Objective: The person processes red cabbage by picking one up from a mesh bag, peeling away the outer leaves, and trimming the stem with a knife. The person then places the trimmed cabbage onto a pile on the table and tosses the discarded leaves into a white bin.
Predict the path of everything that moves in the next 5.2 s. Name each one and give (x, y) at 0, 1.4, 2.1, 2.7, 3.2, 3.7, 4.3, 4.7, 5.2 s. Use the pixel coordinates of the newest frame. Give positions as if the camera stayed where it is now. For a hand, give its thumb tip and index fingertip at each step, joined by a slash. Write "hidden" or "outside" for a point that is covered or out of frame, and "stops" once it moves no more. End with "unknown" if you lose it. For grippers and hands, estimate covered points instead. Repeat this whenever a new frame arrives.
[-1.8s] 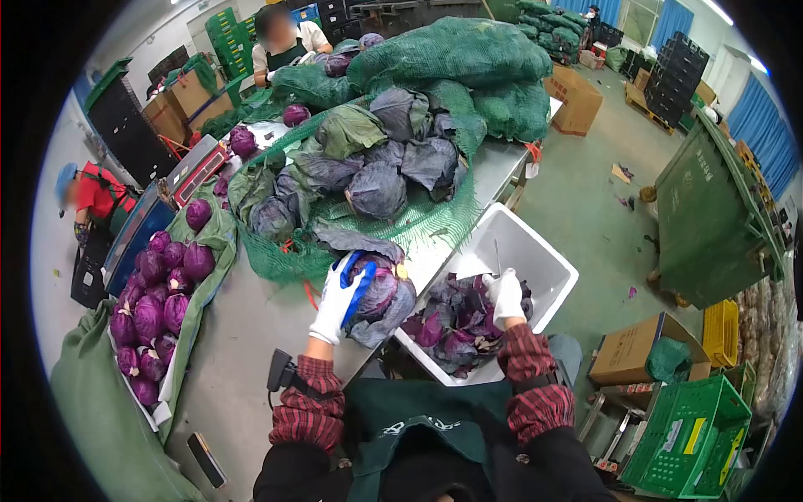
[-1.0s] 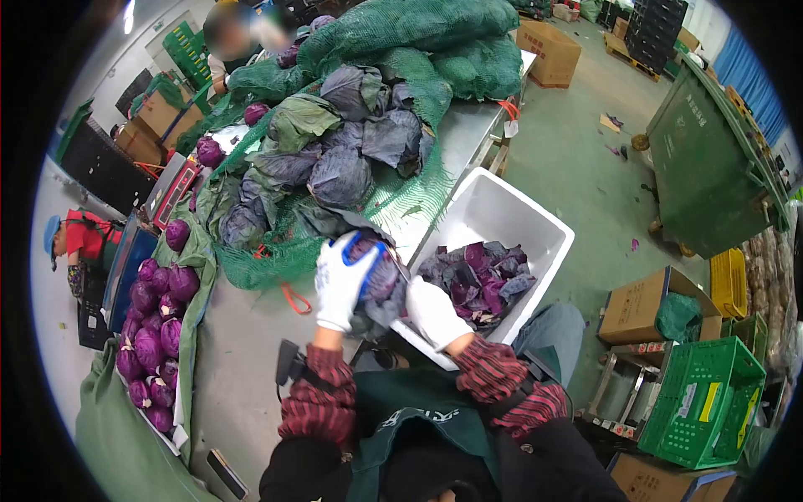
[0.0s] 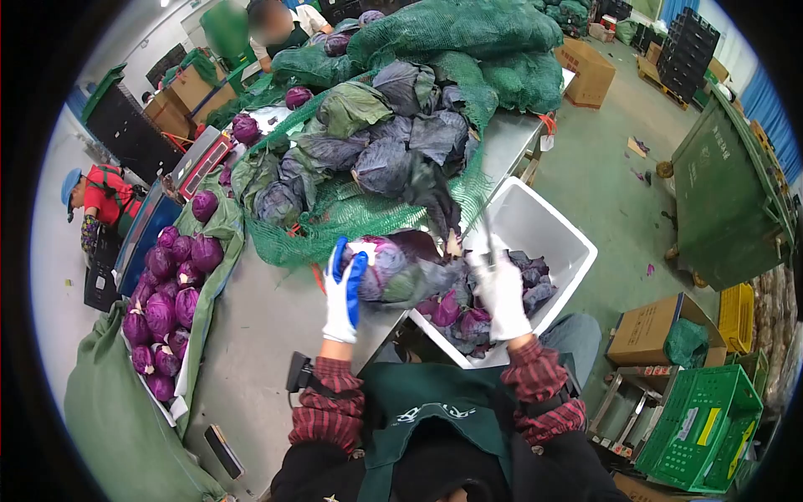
red cabbage: (376, 270) (418, 277) (422, 278) (385, 270) (391, 263) (410, 255) (411, 270) (417, 276) (404, 271)
trimming knife: (488, 238) (457, 237) (448, 264) (486, 247) (413, 234) (425, 241) (459, 247) (451, 253) (441, 259)
left hand: (358, 258)/(345, 239) (413, 281)/(393, 253) (420, 292)/(404, 252) (373, 268)/(355, 242) (391, 252)/(373, 223) (422, 259)/(397, 228) (406, 282)/(388, 241) (419, 297)/(400, 249) (400, 278)/(375, 248)
right hand: (469, 257)/(489, 241) (460, 245)/(459, 257) (456, 275)/(456, 272) (473, 267)/(487, 262) (413, 255)/(416, 248) (429, 255)/(438, 244) (444, 257)/(460, 234) (447, 237)/(446, 242) (453, 269)/(444, 265)

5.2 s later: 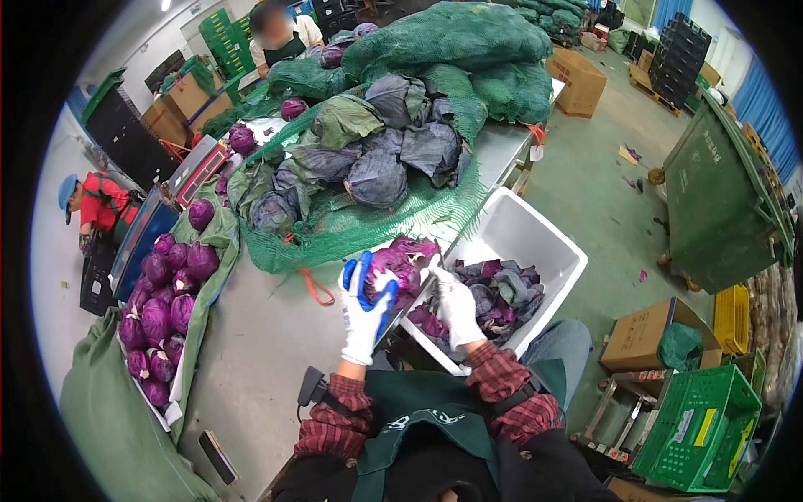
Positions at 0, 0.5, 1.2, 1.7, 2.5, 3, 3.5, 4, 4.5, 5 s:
red cabbage: (391, 277) (386, 282) (399, 277) (364, 299) (181, 274) (132, 269) stops
red cabbage: (376, 179) (376, 179) (376, 179) (376, 179) (376, 179) (376, 179) (376, 179) (376, 179) (391, 216) (383, 232)
trimming knife: (430, 267) (453, 268) (450, 248) (398, 277) (463, 273) (468, 294) (482, 290) (499, 270) (479, 220) (422, 206)
open green mesh bag of cabbages: (355, 172) (355, 172) (355, 172) (355, 172) (355, 172) (355, 172) (351, 182) (351, 189) (359, 189) (359, 189)
left hand: (390, 286)/(365, 257) (379, 294)/(354, 264) (403, 278)/(391, 243) (342, 306)/(343, 270) (159, 295)/(174, 269) (174, 238)/(181, 226) (336, 286)/(329, 284) (335, 275)/(335, 248) (402, 244)/(389, 212) (361, 221)/(358, 204)
right hand: (442, 277)/(433, 273) (443, 279)/(451, 280) (439, 266)/(440, 266) (387, 296)/(387, 288) (447, 294)/(446, 299) (455, 314)/(457, 316) (476, 309)/(474, 296) (488, 290)/(488, 291) (455, 245)/(458, 242) (407, 233)/(405, 232)

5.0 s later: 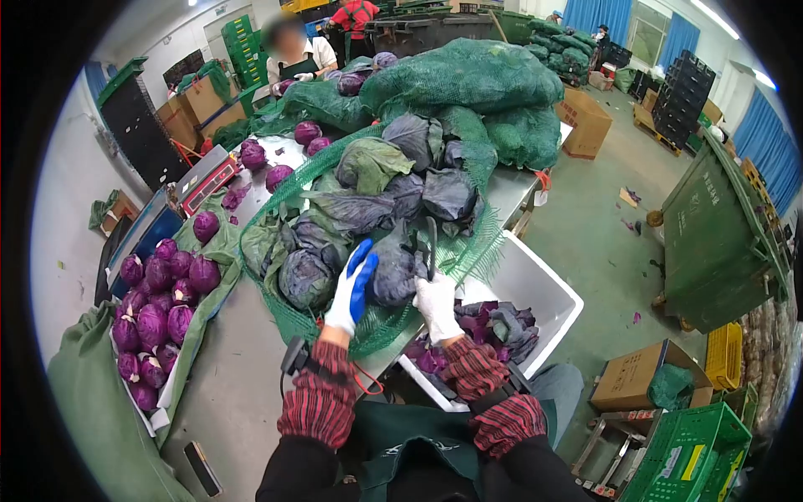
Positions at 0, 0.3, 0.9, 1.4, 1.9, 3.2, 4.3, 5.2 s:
red cabbage: (391, 272) (396, 309) (381, 317) (389, 317) (391, 311) (395, 322) (379, 299) (392, 319)
trimming knife: (432, 250) (438, 266) (427, 294) (418, 316) (421, 314) (418, 298) (451, 290) (414, 284)
left hand: (372, 261)/(369, 243) (375, 310)/(371, 291) (382, 320)/(366, 286) (395, 324)/(382, 289) (399, 311)/(387, 283) (406, 340)/(389, 300) (365, 315)/(344, 282) (396, 335)/(393, 305)
right hand: (414, 275)/(413, 274) (416, 290)/(419, 276) (488, 309)/(504, 304) (423, 338)/(430, 341) (427, 331)/(429, 329) (428, 320)/(431, 305) (431, 304)/(447, 290) (407, 302)/(414, 300)

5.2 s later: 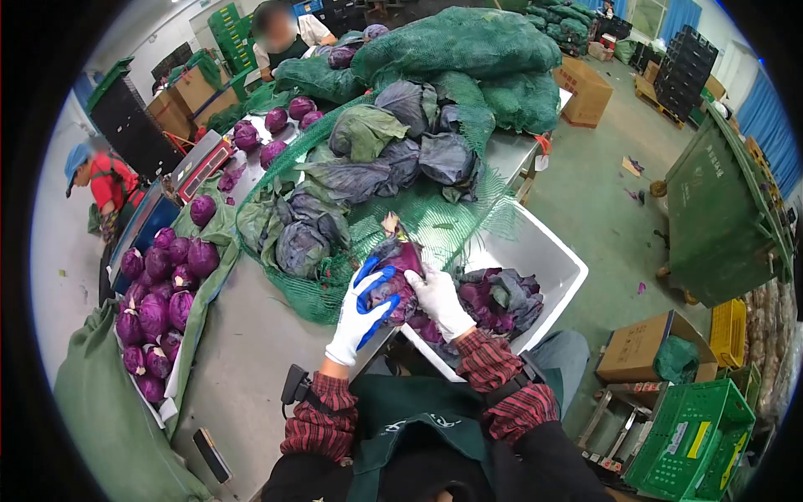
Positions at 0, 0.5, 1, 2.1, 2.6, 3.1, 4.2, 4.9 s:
red cabbage: (391, 286) (386, 302) (374, 296) (408, 272) (407, 286) (395, 289) (386, 299) (353, 278)
trimming knife: (413, 250) (454, 252) (460, 263) (430, 264) (448, 238) (410, 272) (436, 260) (517, 288)
left hand: (395, 302)/(391, 271) (389, 319)/(382, 288) (366, 288)/(360, 262) (417, 275)/(404, 243) (413, 303)/(396, 263) (400, 302)/(379, 264) (375, 322)/(362, 278) (324, 268)/(344, 250)
right hand: (406, 269)/(414, 266) (431, 264)/(447, 265) (451, 289)/(453, 285) (429, 284)/(434, 265) (455, 247)/(448, 266) (420, 294)/(423, 280) (439, 271)/(438, 273) (509, 293)/(516, 294)

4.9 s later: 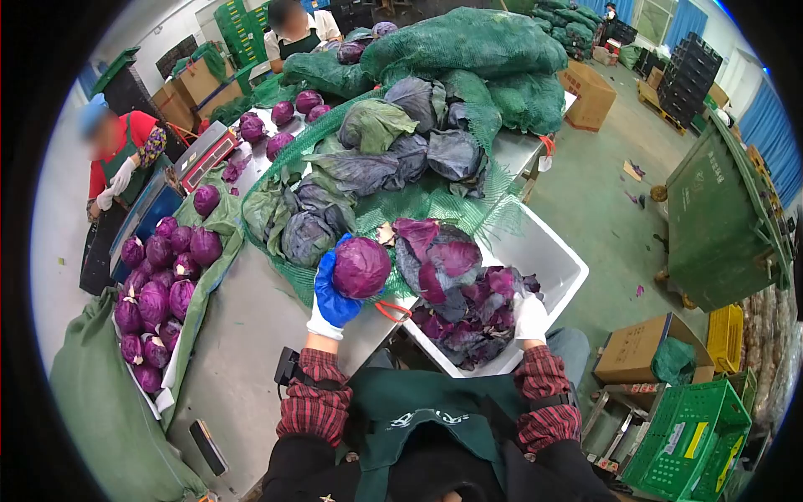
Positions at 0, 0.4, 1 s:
red cabbage: (360, 267) (407, 278) (401, 281)
trimming knife: (521, 284) (439, 250) (426, 258)
left hand: (332, 256)/(352, 239) (355, 269)/(392, 248) (406, 304)/(400, 253)
right hand: (513, 288)/(519, 290) (417, 289)/(435, 252) (414, 288)/(424, 272)

